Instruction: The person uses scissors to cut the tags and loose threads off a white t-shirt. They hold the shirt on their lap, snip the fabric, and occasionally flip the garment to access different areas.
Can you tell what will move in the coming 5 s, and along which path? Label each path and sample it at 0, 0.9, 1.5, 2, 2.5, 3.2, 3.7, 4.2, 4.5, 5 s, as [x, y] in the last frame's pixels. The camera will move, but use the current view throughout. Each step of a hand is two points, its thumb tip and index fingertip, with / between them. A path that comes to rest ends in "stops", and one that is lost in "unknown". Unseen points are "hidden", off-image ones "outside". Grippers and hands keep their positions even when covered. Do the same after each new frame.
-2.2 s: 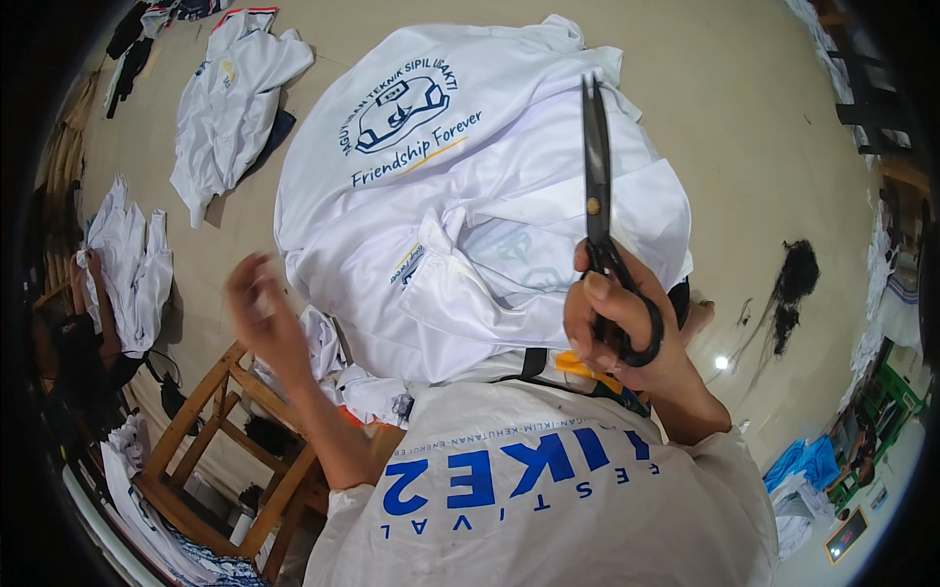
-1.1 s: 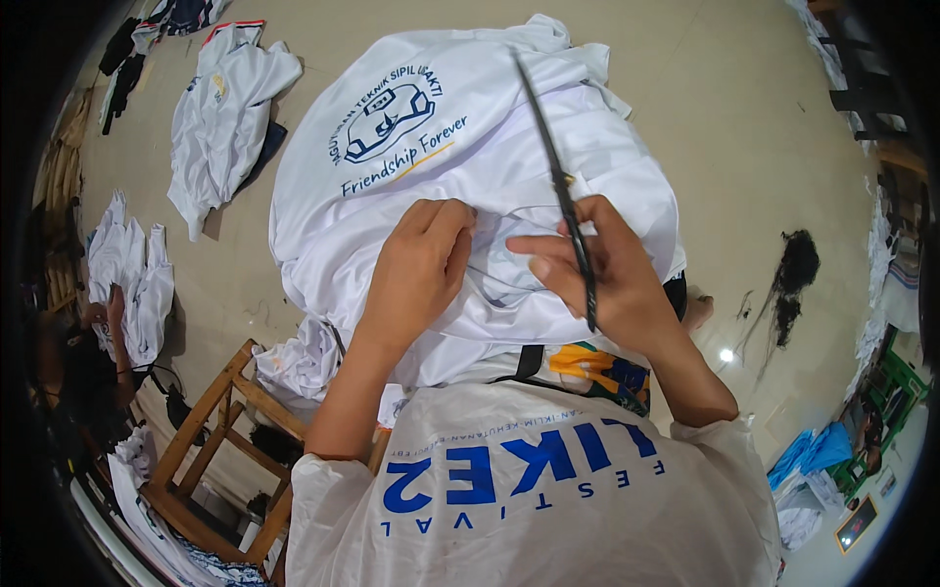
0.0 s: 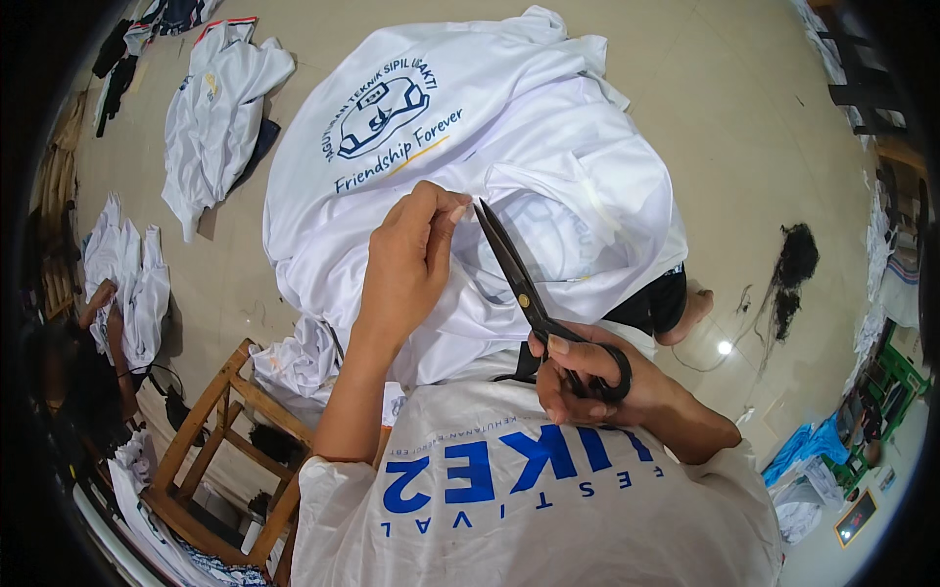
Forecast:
black tailor's scissors: [532, 305] [536, 303] [560, 284] [508, 307] [511, 301] [498, 302] [529, 286] [670, 194] [688, 217] [616, 229]
left hand: [454, 211]/[452, 212] [443, 215]/[445, 214] [408, 186]/[407, 190] [408, 188]/[407, 193] [418, 201]/[413, 211] [411, 202]/[408, 210] [303, 234]/[309, 236] [355, 243]/[352, 238] [419, 268]/[400, 247] [424, 273]/[413, 265]
right hand: [553, 335]/[535, 354] [548, 340]/[546, 360] [562, 332]/[562, 336] [520, 348]/[527, 358] [511, 348]/[521, 352] [500, 344]/[511, 348] [534, 339]/[539, 343] [655, 243]/[651, 236] [669, 263]/[664, 257] [592, 299]/[603, 273]

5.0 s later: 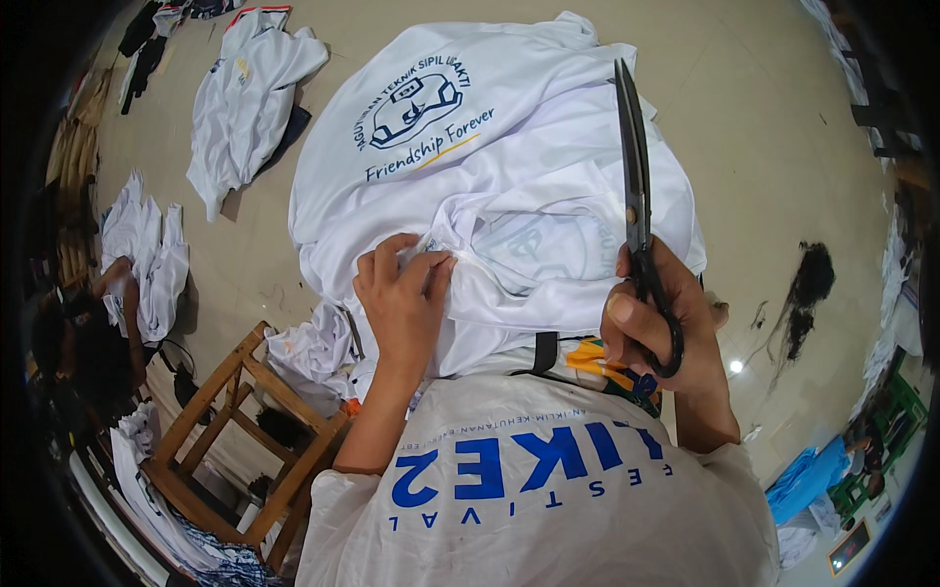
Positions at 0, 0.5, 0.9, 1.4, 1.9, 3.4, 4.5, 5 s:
black tailor's scissors: [639, 232] [527, 322] [516, 335] [514, 334] [523, 323] [545, 320] [518, 326] [569, 281]
left hand: [448, 266]/[438, 257] [418, 270]/[412, 269] [413, 262]/[414, 267] [416, 268]/[417, 272] [344, 270]/[356, 270] [426, 265]/[428, 263] [417, 275]/[424, 275] [273, 329]/[273, 328]
right hand: [613, 298]/[624, 275] [539, 378]/[552, 371] [530, 381]/[551, 387] [533, 377]/[546, 381] [546, 375]/[562, 376] [568, 372]/[577, 373] [538, 372]/[557, 376] [585, 336]/[592, 336]

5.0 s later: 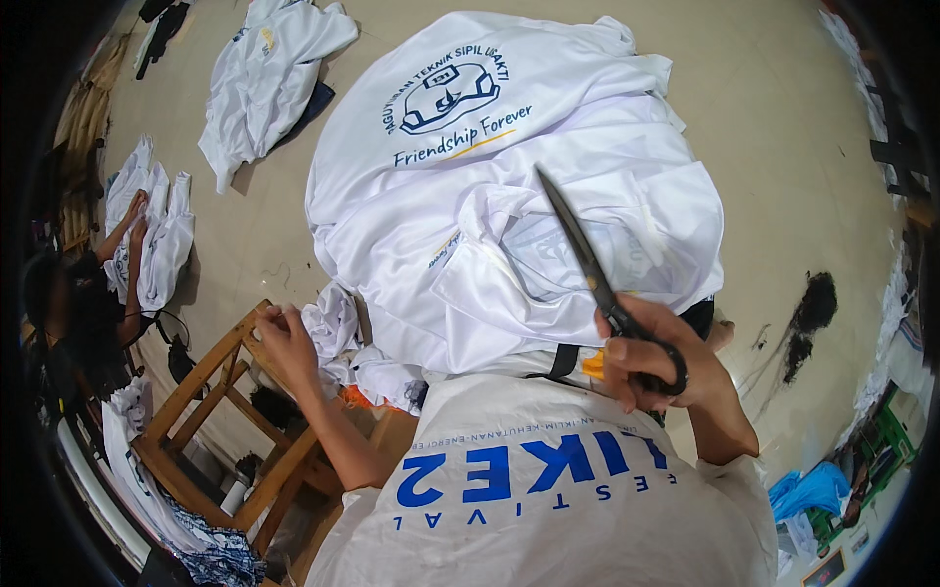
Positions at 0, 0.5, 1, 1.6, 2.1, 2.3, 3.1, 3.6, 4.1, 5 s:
black tailor's scissors: [599, 289] [624, 275] [600, 277] [569, 309] [538, 326] [536, 326] [533, 325] [736, 240] [733, 227] [659, 231]
white printed collared t-shirt: [523, 249] [528, 253] [536, 247] [529, 249] [527, 247] [526, 247] [526, 249] [545, 246] [558, 236] [549, 244]
left hand: [279, 308]/[278, 306] [471, 240]/[455, 230] [459, 238]/[444, 223] [452, 238]/[447, 237] [446, 238]/[443, 240] [448, 243]/[440, 243] [444, 249]/[434, 253] [246, 291]/[244, 291] [663, 306]/[650, 261] [578, 267]/[560, 239]
right hand: [611, 345]/[614, 345] [621, 334]/[625, 327] [601, 341]/[603, 328] [576, 370]/[578, 359] [554, 384]/[565, 382] [551, 383]/[560, 378] [552, 381]/[563, 379] [709, 291]/[706, 270] [699, 238]/[717, 230] [623, 279]/[650, 259]

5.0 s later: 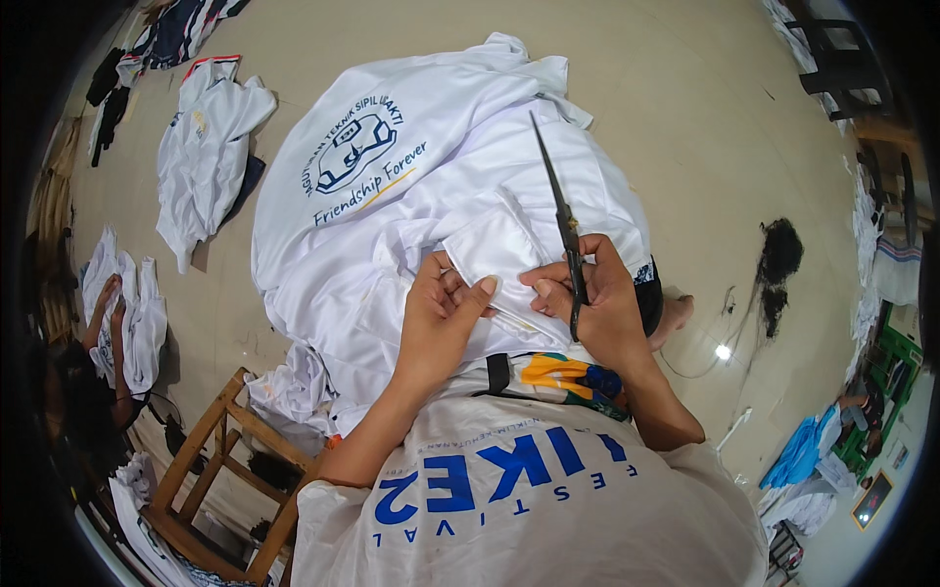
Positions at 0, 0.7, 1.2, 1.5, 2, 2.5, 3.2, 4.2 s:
black tailor's scissors: [567, 227] [574, 224] [572, 222] [575, 221] [687, 182] [713, 187] [641, 182] [683, 273]
white printed collared t-shirt: [463, 267] [460, 272] [460, 272] [460, 272] [473, 265] [487, 249] [453, 265] [459, 280]
left hand: [494, 283]/[475, 260] [471, 281]/[457, 268] [453, 277]/[448, 275] [351, 279]/[359, 281] [290, 316]/[299, 320] [436, 245]/[452, 249] [408, 318]/[389, 286] [496, 311]/[483, 309]
right hand: [540, 283]/[566, 257] [546, 273]/[567, 251] [544, 272]/[565, 251] [547, 270]/[569, 253] [641, 205]/[665, 199] [679, 207]/[700, 206] [605, 232]/[637, 205] [607, 302]/[650, 288]

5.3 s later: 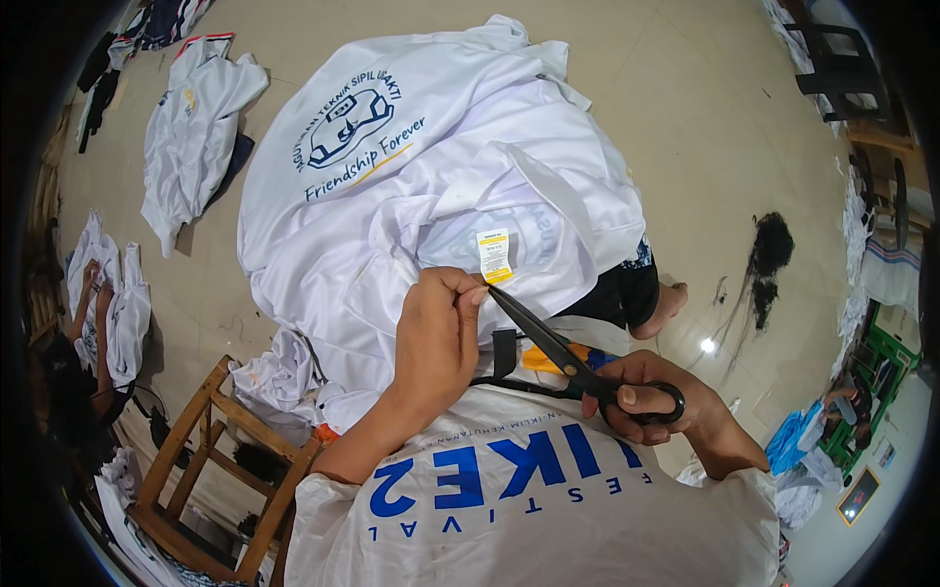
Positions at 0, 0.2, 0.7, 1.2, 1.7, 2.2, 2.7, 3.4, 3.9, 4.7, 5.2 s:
black tailor's scissors: [573, 364] [581, 366] [645, 234] [633, 226] [647, 239] [589, 358] [581, 357] [673, 207] [607, 138] [708, 159] outside
white printed collared t-shirt: [455, 252] [457, 253] [459, 249] [461, 250] [458, 249] [458, 244] [456, 242] [450, 249] [445, 248] [449, 251] [404, 169]
left hand: [475, 294]/[467, 289] [480, 299]/[472, 293] [501, 302]/[508, 290] [530, 304]/[534, 291] [499, 274]/[495, 271] [492, 264]/[487, 261] [497, 271]/[492, 265] [263, 344]/[235, 335] [382, 322]/[358, 279] [388, 354]/[388, 346] [207, 195]/[198, 184]
right hand: [625, 389]/[590, 417] [629, 388]/[598, 418] [583, 286]/[617, 253] [581, 274]/[607, 250] [594, 282]/[614, 264] [621, 400]/[604, 408] [607, 391]/[597, 409] [611, 258]/[645, 208] [557, 192]/[585, 148] [648, 191]/[676, 161] [494, 1]/outside

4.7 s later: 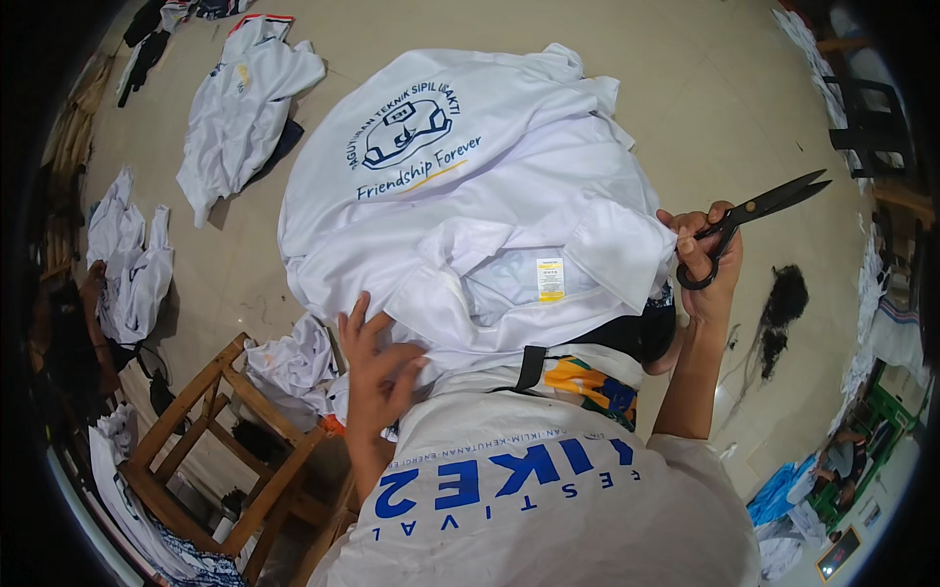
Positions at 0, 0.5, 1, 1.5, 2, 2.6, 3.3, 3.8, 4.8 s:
black tailor's scissors: [739, 214] [620, 22] [625, 97] [639, 63] [615, 71] [482, 103] [464, 114] [456, 114] [442, 117]
white printed collared t-shirt: [491, 269] [458, 184] stops
left hand: [414, 357]/[415, 349] [257, 176]/[248, 163] [280, 228]/[276, 227] [355, 121]/[349, 113] [434, 94]/[426, 92] [423, 80]/[423, 86] [435, 83]/[429, 84] [430, 79]/[428, 81] [422, 75]/[421, 79]
right hand: [680, 237]/[709, 212] [563, 36]/[599, 25] [597, 124]/[624, 110] [595, 93]/[627, 82] [564, 106]/[596, 92] [497, 89]/[469, 133] [474, 109]/[461, 148] [467, 111]/[454, 147] [449, 119]/[441, 156]

